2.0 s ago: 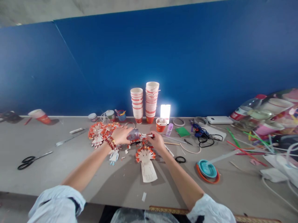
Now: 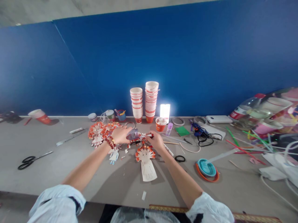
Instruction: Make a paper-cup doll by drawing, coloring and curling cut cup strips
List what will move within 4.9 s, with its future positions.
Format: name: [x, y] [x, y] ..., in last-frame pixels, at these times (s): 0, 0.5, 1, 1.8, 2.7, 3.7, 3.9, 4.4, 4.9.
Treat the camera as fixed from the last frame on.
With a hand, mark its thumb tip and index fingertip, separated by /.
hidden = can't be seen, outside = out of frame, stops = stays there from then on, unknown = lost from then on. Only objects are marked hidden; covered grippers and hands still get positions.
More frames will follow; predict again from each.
clear plastic water bottle: [132, 134] [123, 126] [94, 143] [70, 153] stops
left hand: [129, 141]/[132, 130] [126, 133]/[124, 118] [98, 145]/[91, 133] [81, 152]/[61, 148] [102, 165]/[101, 160] [121, 163]/[126, 162] [127, 152]/[131, 152] [142, 136]/[144, 133] [133, 139]/[135, 138]
right hand: [146, 135]/[146, 136] [146, 136]/[146, 136] [145, 136]/[145, 136] [145, 136]/[145, 136] [145, 137]/[144, 137] [148, 134]/[148, 137] [150, 133]/[149, 135] [145, 138]/[145, 137] [159, 139]/[158, 137]

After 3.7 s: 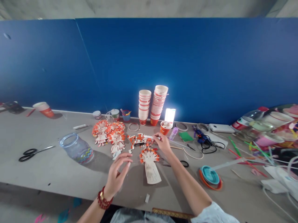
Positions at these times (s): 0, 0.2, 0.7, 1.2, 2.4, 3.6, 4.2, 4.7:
white marker with red cap: [151, 137] [152, 135] [149, 135] hidden hidden [136, 137] [136, 139] [135, 145]
thin red marker ink refill: hidden hidden hidden [166, 142] [168, 143] [178, 143] [184, 159] [192, 162]
left hand: [128, 163]/[132, 163] [134, 153]/[138, 153] [150, 137]/[151, 135] [138, 140]/[140, 139] [137, 139]/[136, 142] [137, 135]/[140, 136] [137, 141]/[138, 140] [137, 146]/[137, 146]
right hand: [154, 136]/[153, 139] [156, 136]/[155, 138] [152, 140]/[152, 139] [165, 142]/[164, 140] [167, 143]/[166, 141] [180, 144]/[178, 142] [185, 160]/[182, 159] [193, 164]/[190, 162]

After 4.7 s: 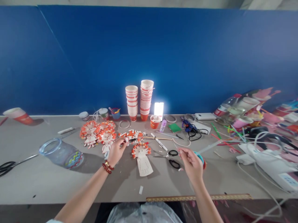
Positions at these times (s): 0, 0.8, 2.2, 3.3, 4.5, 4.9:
white marker with red cap: [126, 141] [125, 141] [133, 145] [137, 151] [120, 149] [114, 160]
thin red marker ink refill: [179, 149] [175, 160] [151, 133] [146, 144] hidden hidden
left hand: [128, 142]/[128, 143] [128, 142]/[128, 142] [135, 148]/[137, 146] [139, 153]/[142, 156] [120, 152]/[119, 147] [101, 156]/[96, 152]
right hand: [181, 152]/[178, 150] [178, 160]/[176, 158] [151, 135]/[149, 131] [147, 145]/[146, 143] [196, 164]/[211, 162] [189, 158]/[199, 156]

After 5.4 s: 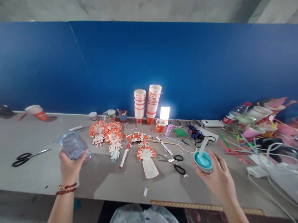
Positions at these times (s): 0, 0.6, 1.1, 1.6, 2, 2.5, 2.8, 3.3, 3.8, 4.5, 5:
clear plastic water bottle: [74, 147] [133, 176] [134, 182] [132, 194] [139, 179] [138, 170] [132, 169] [116, 173] [114, 168] [105, 133] [73, 110]
teal and orange bottle lid with straw: [203, 161] [180, 139] [152, 164] [154, 176] [151, 160] [150, 155] [138, 155] [123, 163] [114, 154] [110, 123] [68, 103]
left hand: [89, 150]/[69, 147] [129, 193]/[131, 158] [140, 193]/[142, 157] [127, 200]/[149, 170] [144, 191]/[144, 154] [140, 188]/[138, 153] [136, 183]/[132, 150] [120, 186]/[117, 154] [117, 181]/[115, 153] [108, 140]/[100, 127] [83, 109]/[74, 107]
right hand: [197, 162]/[207, 149] [183, 142]/[176, 128] [163, 169]/[144, 154] [164, 174]/[144, 154] [150, 157]/[151, 146] [156, 167]/[145, 133] [158, 157]/[146, 129] [127, 162]/[126, 139] [124, 167]/[118, 142] [126, 139]/[126, 120] [159, 154]/[154, 150]

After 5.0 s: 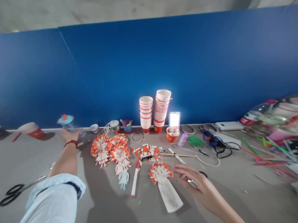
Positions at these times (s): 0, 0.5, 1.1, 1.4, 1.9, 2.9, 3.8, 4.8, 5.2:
white marker with red cap: [136, 179] [136, 179] [136, 184] [134, 174] [171, 192] [180, 160] [180, 161] [187, 216] outside
paper-cup doll with long white dress: [165, 185] [165, 185] [165, 185] [165, 185] [165, 185] [165, 185] [166, 187] [167, 185] [160, 190]
left hand: [82, 125]/[72, 123] [103, 148]/[97, 140] [139, 156]/[137, 160] [137, 169]/[133, 175] [168, 192]/[167, 187] [153, 187]/[153, 189] [153, 179]/[150, 177] [155, 192]/[151, 190] [160, 186]/[160, 188]
right hand: [181, 179]/[173, 173] [173, 170]/[169, 162] [178, 169]/[174, 166] [184, 176]/[179, 175] [177, 196]/[170, 185] [180, 163]/[180, 164] [178, 163]/[178, 165] [180, 200]/[180, 198] [180, 209]/[175, 205]

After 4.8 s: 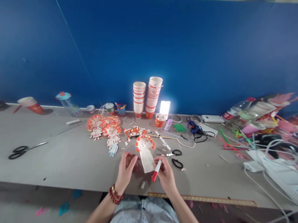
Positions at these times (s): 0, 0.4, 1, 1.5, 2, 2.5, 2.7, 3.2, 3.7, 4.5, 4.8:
white marker with red cap: [156, 170] [153, 175] [170, 161] [159, 143] stops
paper-cup doll with long white dress: [146, 153] [140, 155] [142, 156] [144, 157] [144, 157] [145, 155] stops
white marker with black tip: [163, 141] [163, 141] [163, 141] [163, 141] [163, 141] [161, 139] [161, 139] [169, 140] [167, 139] [168, 140] [170, 140]
small blue paper doll body cutout: [113, 149] [113, 149] [113, 149] [113, 149] [113, 149] [113, 149] [113, 149] [113, 149] [113, 149] [109, 149] [105, 134]
left hand: [136, 156]/[134, 156] [140, 152]/[141, 155] [142, 154]/[139, 161] [136, 156]/[132, 157] [140, 176]/[144, 170] [139, 173]/[142, 172] [139, 172]/[142, 170] [140, 172]/[144, 169] [140, 172]/[144, 165] [110, 147]/[109, 150] [105, 130]/[106, 131]
right hand: [154, 163]/[155, 162] [153, 168]/[150, 165] [161, 156]/[158, 152] [160, 147]/[164, 151] [161, 141]/[161, 140] [167, 145]/[169, 147] [169, 144]/[170, 146] [177, 138]/[177, 139] [175, 140]/[176, 140] [174, 142]/[174, 143] [173, 143]/[173, 142]

